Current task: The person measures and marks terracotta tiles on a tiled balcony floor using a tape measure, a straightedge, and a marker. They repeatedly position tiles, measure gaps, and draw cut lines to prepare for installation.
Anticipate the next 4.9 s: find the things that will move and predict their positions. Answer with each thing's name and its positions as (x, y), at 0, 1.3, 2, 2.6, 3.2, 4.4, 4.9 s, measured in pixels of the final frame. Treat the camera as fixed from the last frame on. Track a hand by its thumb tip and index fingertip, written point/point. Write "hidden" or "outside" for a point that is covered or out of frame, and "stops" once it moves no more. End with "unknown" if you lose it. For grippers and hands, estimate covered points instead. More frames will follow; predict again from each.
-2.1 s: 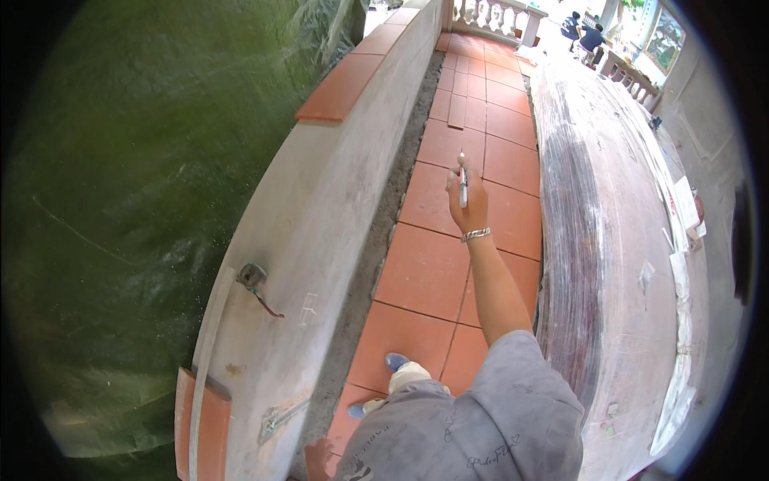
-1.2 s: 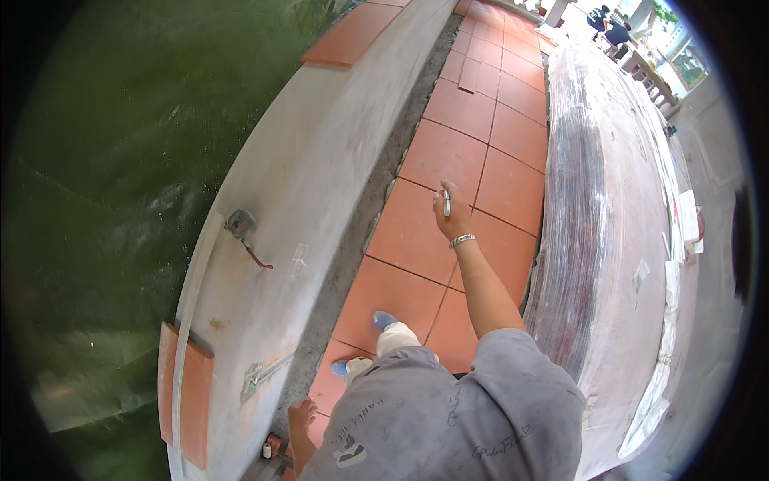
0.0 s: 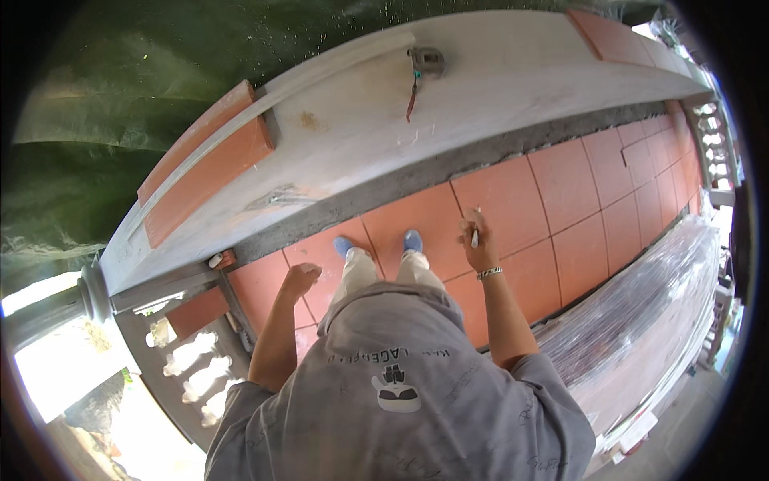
white marker pen: (475, 236) (284, 290) (295, 254) (327, 297) (318, 292) (309, 289) (307, 289)
teal and grey tape measure: (425, 61) (292, 309) (301, 333) (308, 293) (307, 287) (305, 274) (302, 261)
left hand: (318, 272)/(319, 272) (270, 294)/(296, 289) (306, 325)/(310, 321) (310, 284)/(315, 287) (308, 278)/(312, 282) (300, 264)/(306, 268) (292, 252)/(299, 256)
right hand: (462, 223)/(463, 209) (279, 302)/(276, 286) (293, 267)/(296, 258) (323, 302)/(324, 295) (315, 297)/(315, 291) (306, 296)/(305, 292) (304, 295)/(305, 291)

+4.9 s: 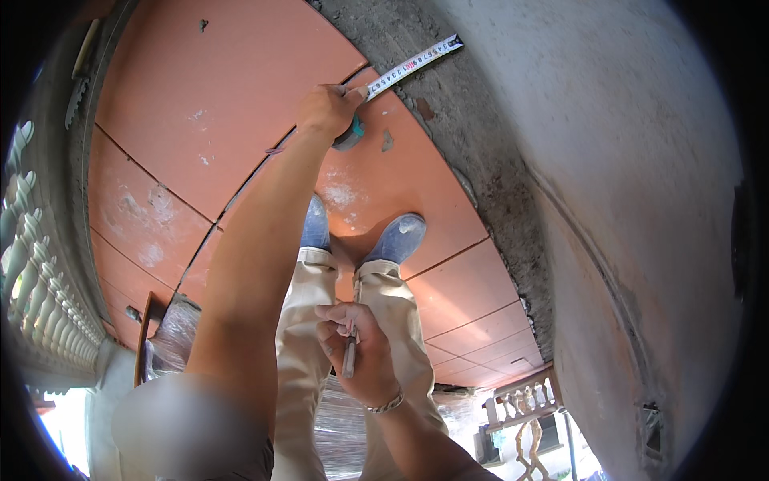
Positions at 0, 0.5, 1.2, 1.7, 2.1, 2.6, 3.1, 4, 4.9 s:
white marker pen: (352, 337) (354, 335) (356, 335) (355, 334) (355, 333) (369, 406) hidden hidden (650, 448)
teal and grey tape measure: (348, 132) (371, 121) (366, 124) (366, 124) (362, 128) (238, 315) hidden hidden hidden
left hand: (364, 89)/(352, 105) (384, 77)/(371, 97) (381, 81)/(366, 100) (383, 79)/(369, 99) (377, 83)/(362, 104) (231, 249)/(240, 267) unknown
right hand: (320, 330)/(330, 315) (320, 329)/(331, 314) (321, 329)/(331, 308) (320, 328)/(329, 307) (324, 326)/(334, 311) (337, 411)/(350, 397) unknown

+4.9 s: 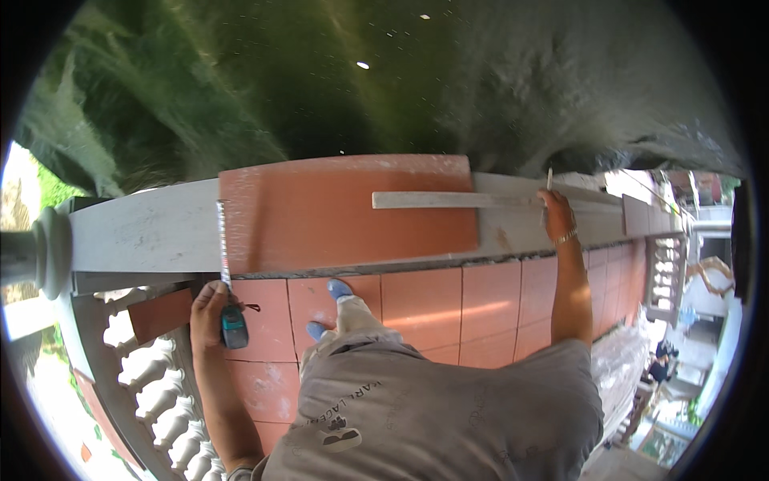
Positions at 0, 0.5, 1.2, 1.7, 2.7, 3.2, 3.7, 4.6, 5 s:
white marker pen: (549, 190) (530, 155) (260, 159) (264, 166) (265, 178) (313, 152) (505, 210) (504, 171) (510, 166)
teal and grey tape measure: (233, 327) (244, 321) (248, 316) (246, 322) (244, 324) (253, 327) (283, 370) (428, 330) (451, 290)
long aluminium straightedge: (529, 202) (520, 203) hidden hidden hidden hidden (527, 207) (528, 177) (531, 177)
left hand: (222, 285)/(228, 289) (230, 278)/(240, 282) (238, 276)/(244, 281) (239, 280)/(246, 285) (238, 282)/(245, 288) (241, 285)/(250, 288) (278, 336)/(283, 336) (420, 291)/(420, 290) (448, 254)/(448, 256)
right hand: (548, 205)/(540, 194) (520, 160)/(516, 144) (245, 169)/(241, 165) (241, 182)/(242, 179) (245, 191)/(242, 188) (289, 161)/(282, 154) (480, 214)/(493, 191) (505, 169)/(507, 163) (511, 171)/(513, 159)

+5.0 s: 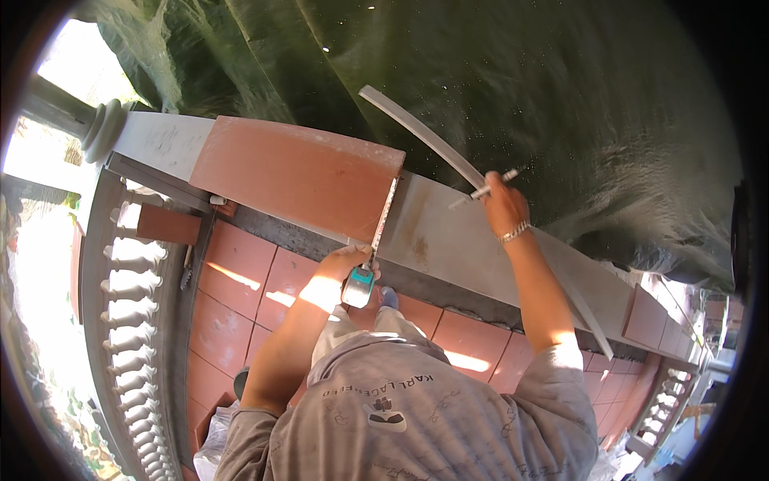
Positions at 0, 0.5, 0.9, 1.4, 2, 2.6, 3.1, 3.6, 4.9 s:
white marker pen: (484, 190) (506, 230) (509, 235) (483, 180) (439, 171) (439, 173) (476, 184) (555, 295) (435, 211)
teal and grey tape measure: (358, 286) (355, 282) (355, 285) (353, 285) (354, 286) (354, 288) (355, 288) (413, 299) hidden
long aluminium straightedge: (507, 210) (509, 232) (507, 235) (495, 221) (495, 221) (495, 221) (495, 221) (514, 248) (302, 166)
left hand: (368, 248)/(371, 253) (365, 250)/(369, 251) (366, 251)/(370, 253) (365, 252)/(371, 257) (366, 255)/(372, 256) (366, 255)/(372, 256) (367, 252)/(372, 256) (433, 248)/(435, 271) (255, 168)/(261, 145)
right hand: (485, 196)/(490, 183) (504, 234)/(507, 220) (500, 239)/(508, 223) (460, 173)/(453, 167) (412, 175)/(413, 179) (413, 174)/(415, 179) (449, 177)/(447, 172) (544, 294)/(555, 278) (430, 213)/(423, 185)

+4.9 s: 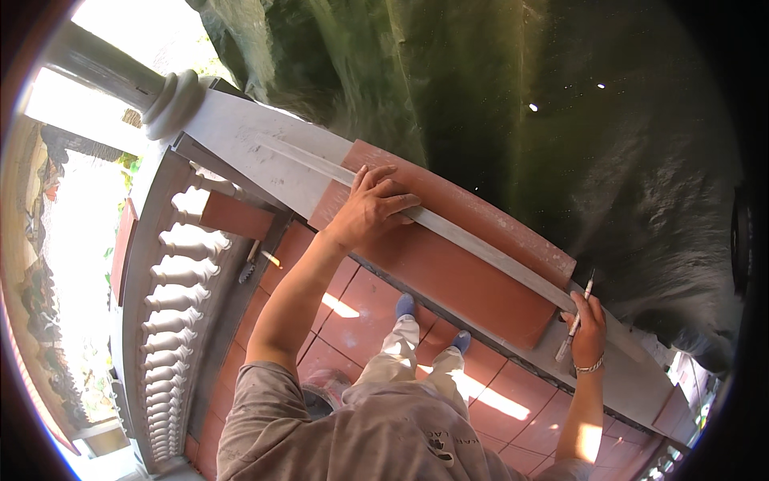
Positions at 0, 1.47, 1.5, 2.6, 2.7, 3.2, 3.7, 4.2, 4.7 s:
white marker pen: (577, 320) (563, 336) (562, 336) (570, 322) (569, 323) (571, 328) (571, 330) (586, 324) (418, 157)
long aluminium straightedge: (463, 238) (472, 269) (475, 270) (490, 269) (483, 271) (447, 245) (445, 244) (447, 239) (411, 211)
left hand: (401, 223)/(416, 198) (367, 215)/(368, 193) stops
right hand: (570, 316)/(576, 293) (553, 333)/(562, 313) (552, 332)/(561, 314) (556, 318)/(569, 300) (556, 319)/(569, 301) (561, 322)/(571, 307) (562, 326)/(571, 309) (569, 318)/(585, 296) (387, 155)/(390, 155)

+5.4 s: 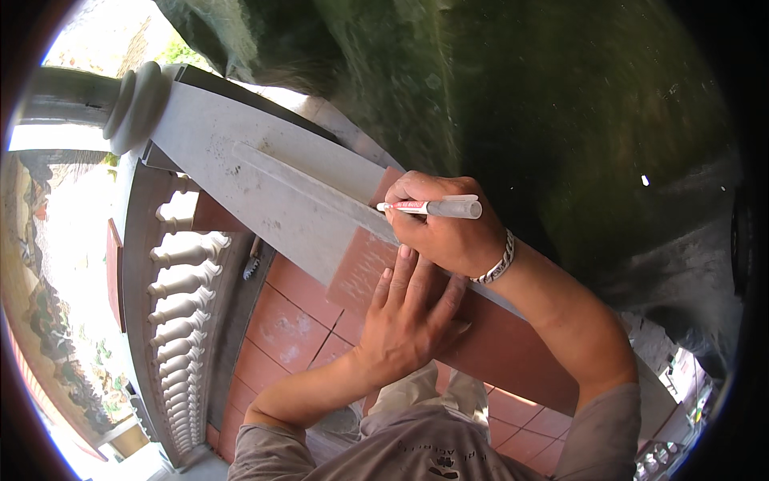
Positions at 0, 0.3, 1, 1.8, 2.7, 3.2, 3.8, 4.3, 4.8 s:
white marker pen: (429, 208) (469, 225) (609, 336) (645, 369) (405, 173) (564, 279) (647, 360) (609, 367) (646, 390)
long aluminium straightedge: (463, 277) (463, 277) (463, 277) (463, 277) (463, 277) (463, 277) (463, 277) (539, 310) (610, 331)
left hand: (461, 323)/(463, 273) (456, 321)/(461, 269) (429, 317)/(444, 266) (409, 306)/(432, 258) (448, 318)/(457, 269) (440, 314)/(447, 264) (412, 304)/(429, 255) (419, 296)/(435, 250) (350, 282)/(331, 244)
right hand: (396, 207)/(398, 202) (438, 227)/(441, 223) (585, 326)/(589, 327) (629, 361)/(633, 361) (384, 195)/(396, 193) (532, 287)/(541, 285) (629, 356)/(633, 358) (596, 365)/(613, 348) (636, 382)/(656, 371)

